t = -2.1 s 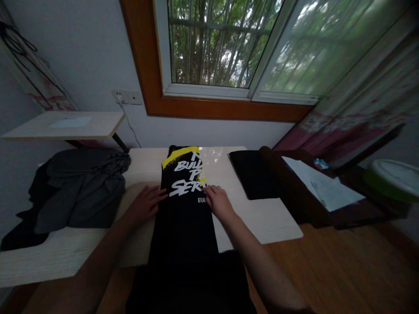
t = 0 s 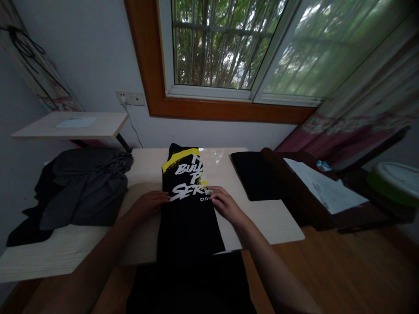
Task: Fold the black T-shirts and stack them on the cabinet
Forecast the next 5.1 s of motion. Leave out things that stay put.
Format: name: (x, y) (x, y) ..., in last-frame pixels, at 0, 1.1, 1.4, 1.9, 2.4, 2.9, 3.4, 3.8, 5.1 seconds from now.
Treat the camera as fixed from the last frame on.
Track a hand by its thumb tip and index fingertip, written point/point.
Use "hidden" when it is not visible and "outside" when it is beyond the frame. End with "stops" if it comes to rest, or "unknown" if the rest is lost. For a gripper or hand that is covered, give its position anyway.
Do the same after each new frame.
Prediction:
black T-shirt with white and yellow print: (189, 202) (179, 192) (178, 193) (180, 204) (180, 204) (179, 202) stops
left hand: (162, 204)/(170, 202) (161, 190)/(162, 184) (162, 198)/(157, 183) (159, 217)/(163, 193) (160, 206)/(171, 198) (161, 188)/(161, 183) (160, 186)/(160, 181) (167, 185)/(166, 181) (162, 201)/(155, 178)
right hand: (212, 200)/(210, 201) (206, 189)/(206, 192) (202, 199)/(201, 188) (205, 227)/(194, 206) (204, 216)/(196, 207) (200, 183)/(198, 184) (197, 187)/(198, 172) (196, 183)/(192, 178) (198, 196)/(199, 179)

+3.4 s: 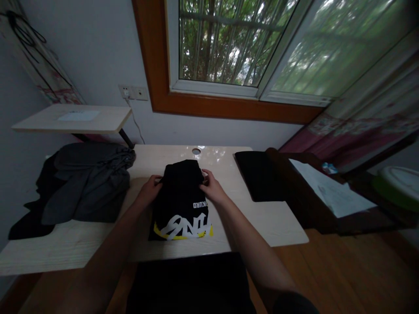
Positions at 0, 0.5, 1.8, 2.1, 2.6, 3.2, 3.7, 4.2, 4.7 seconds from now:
black T-shirt with white and yellow print: (182, 201) (181, 201) (182, 200) (186, 216) (185, 215) (185, 212) stops
left hand: (163, 183)/(162, 178) (170, 183)/(169, 179) (165, 199)/(158, 175) (167, 204)/(163, 182) (167, 177)/(161, 166) (163, 173)/(160, 168) (168, 176)/(172, 167) (179, 185)/(181, 174) (161, 185)/(162, 174)
right hand: (201, 186)/(202, 170) (200, 181)/(195, 176) (201, 195)/(203, 178) (208, 211)/(203, 189) (206, 179)/(209, 167) (208, 173)/(210, 166) (205, 175)/(206, 165) (187, 186)/(190, 173) (206, 184)/(208, 174)

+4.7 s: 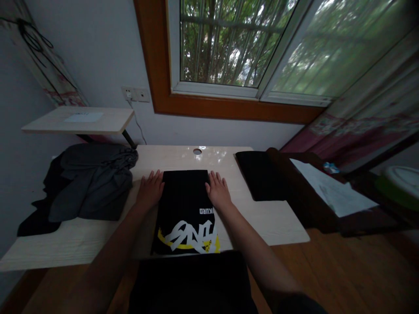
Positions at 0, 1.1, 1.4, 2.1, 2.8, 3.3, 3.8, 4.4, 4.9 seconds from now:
black T-shirt with white and yellow print: (185, 210) (185, 211) (184, 211) (184, 211) (185, 211) (191, 211) (190, 207) (190, 162) (190, 199)
left hand: (163, 184)/(164, 174) (169, 216)/(173, 201) (153, 215)/(156, 200) (163, 204)/(157, 190) (171, 199)/(163, 183) (177, 203)/(172, 184) (176, 198)/(172, 180) (170, 174)/(167, 156) (171, 211)/(169, 188)
right hand: (207, 184)/(209, 174) (207, 188)/(204, 180) (209, 190)/(206, 181) (213, 200)/(211, 191) (206, 206)/(205, 193) (212, 205)/(210, 193) (213, 200)/(210, 193) (217, 177)/(213, 173) (215, 201)/(213, 188)

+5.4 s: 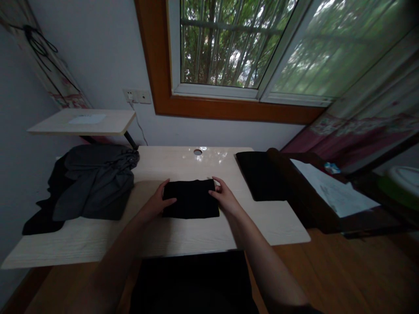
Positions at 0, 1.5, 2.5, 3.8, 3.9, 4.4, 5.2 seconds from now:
left hand: (176, 198)/(168, 180) (169, 188)/(167, 186) (176, 196)/(169, 177) (183, 194)/(186, 183) (184, 194)/(185, 183) (166, 194)/(169, 182) (154, 203)/(159, 194)
right hand: (209, 192)/(212, 178) (212, 184)/(210, 183) (208, 188)/(210, 187) (196, 189)/(191, 179) (191, 193)/(189, 181) (203, 193)/(204, 179) (220, 205)/(216, 196)

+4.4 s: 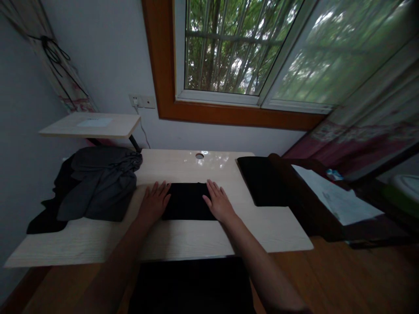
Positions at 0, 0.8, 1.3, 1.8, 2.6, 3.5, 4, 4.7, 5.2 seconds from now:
black T-shirt with white and yellow print: (189, 201) (191, 201) (191, 201) (191, 201) (192, 202) (187, 210) (188, 208) (191, 213) (190, 211)
left hand: (168, 197)/(171, 185) (156, 206)/(160, 196) (156, 206)/(160, 196) (156, 207)/(162, 196) (161, 215)/(172, 209) (159, 205)/(161, 194) (171, 201)/(166, 185) (184, 193)/(172, 179) (183, 193)/(182, 186)
right hand: (204, 197)/(206, 183) (221, 209)/(218, 200) (222, 210)/(217, 200) (223, 209)/(218, 199) (212, 190)/(213, 181) (206, 214)/(210, 211) (199, 200)/(201, 192) (203, 211)/(205, 205) (200, 201)/(198, 197)

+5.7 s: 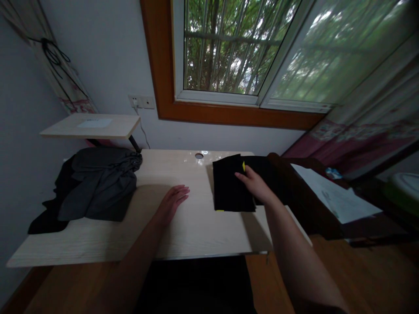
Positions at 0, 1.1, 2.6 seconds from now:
black T-shirt with white and yellow print: (232, 183) (264, 178) (262, 178)
right hand: (236, 173)/(235, 170) (272, 178)/(274, 176) (248, 168)/(248, 162)

